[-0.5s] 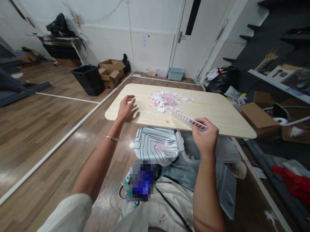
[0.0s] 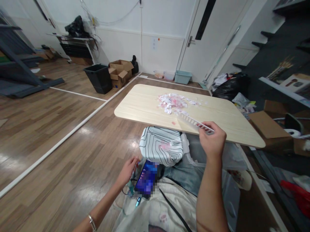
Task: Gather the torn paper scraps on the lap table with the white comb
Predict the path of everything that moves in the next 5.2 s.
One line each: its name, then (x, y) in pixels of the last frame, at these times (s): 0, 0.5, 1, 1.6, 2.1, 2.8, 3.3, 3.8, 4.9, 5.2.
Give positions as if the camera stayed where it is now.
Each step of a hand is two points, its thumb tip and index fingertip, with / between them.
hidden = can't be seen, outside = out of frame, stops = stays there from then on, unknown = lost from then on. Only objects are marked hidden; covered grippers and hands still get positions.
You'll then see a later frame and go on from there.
black smartphone with charging cable: (147, 177) (146, 177) (144, 176) (144, 177) (143, 179) (141, 180) (137, 183) (122, 171) (127, 127) (128, 123)
left hand: (141, 153)/(139, 161) (148, 156)/(143, 166) (143, 158)/(141, 166) (143, 158)/(142, 167) (145, 158)/(142, 164) (138, 160)/(142, 160) (132, 173)/(139, 172) (112, 174)/(117, 160) (128, 130)/(124, 126) (123, 123)/(126, 123)

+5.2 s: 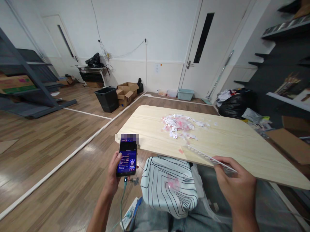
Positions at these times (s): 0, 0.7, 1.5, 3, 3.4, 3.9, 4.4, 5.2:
black smartphone with charging cable: (127, 156) (129, 147) (133, 147) (138, 153) (138, 153) (138, 154) (139, 153) (137, 149)
left hand: (123, 152)/(127, 150) (133, 153)/(129, 141) (131, 162)/(125, 139) (140, 165)/(134, 143) (141, 166)/(135, 144) (142, 167)/(134, 143) (142, 167)/(133, 143) (142, 156)/(136, 143)

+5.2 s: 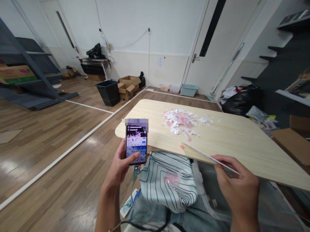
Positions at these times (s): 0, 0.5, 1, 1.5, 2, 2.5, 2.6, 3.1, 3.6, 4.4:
left hand: (142, 151)/(136, 138) (142, 140)/(135, 140) (138, 145)/(135, 137) (131, 144)/(131, 137) (137, 158)/(135, 140) (134, 146)/(137, 138) (134, 145)/(136, 138) (134, 144)/(133, 141) (139, 140)/(128, 138) (134, 132)/(123, 134)

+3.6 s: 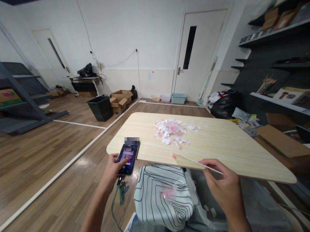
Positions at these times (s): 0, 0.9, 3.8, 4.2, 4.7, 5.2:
white plastic comb: (198, 163) (197, 161) (190, 147) (190, 146) (190, 147) (190, 149)
black smartphone with charging cable: (128, 157) (127, 154) hidden outside outside (112, 185)
left hand: (131, 156)/(120, 154) (126, 148)/(115, 150) unknown
right hand: (207, 165)/(200, 166) (206, 162)/(200, 162) (201, 154)/(204, 156) stops

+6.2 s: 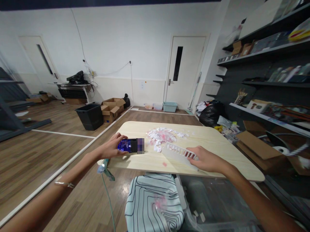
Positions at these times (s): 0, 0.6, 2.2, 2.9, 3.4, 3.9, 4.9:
white plastic comb: (181, 154) (181, 154) (180, 153) (181, 154) (192, 156) (189, 164) (190, 164)
black smartphone with charging cable: (130, 146) (132, 146) (128, 151) (132, 149) (133, 150) (135, 152) (135, 158)
left hand: (127, 152)/(128, 140) (132, 150)/(128, 141) (129, 137)/(122, 147) (125, 161)/(129, 144) (125, 161)/(131, 147) (129, 163)/(134, 149) (121, 169)/(134, 148)
right hand: (189, 158)/(190, 161) (188, 159)/(190, 161) (189, 158)/(190, 161) (189, 156)/(186, 157) (197, 156)/(201, 158) (195, 164)/(198, 169) (197, 165)/(199, 168)

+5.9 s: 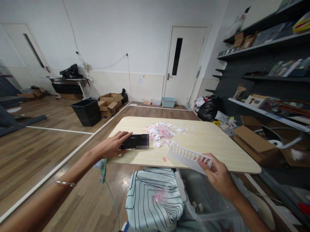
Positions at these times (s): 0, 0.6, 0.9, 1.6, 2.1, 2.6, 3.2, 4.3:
black smartphone with charging cable: (134, 141) (135, 140) (135, 141) (133, 141) (133, 142) (133, 142) (133, 141) (136, 148)
left hand: (125, 148)/(133, 133) (123, 149)/(135, 133) (122, 145)/(135, 133) (121, 149)/(133, 133) (122, 150)/(131, 134) (127, 147)/(130, 136) (129, 150)/(130, 136) (126, 158)/(135, 141)

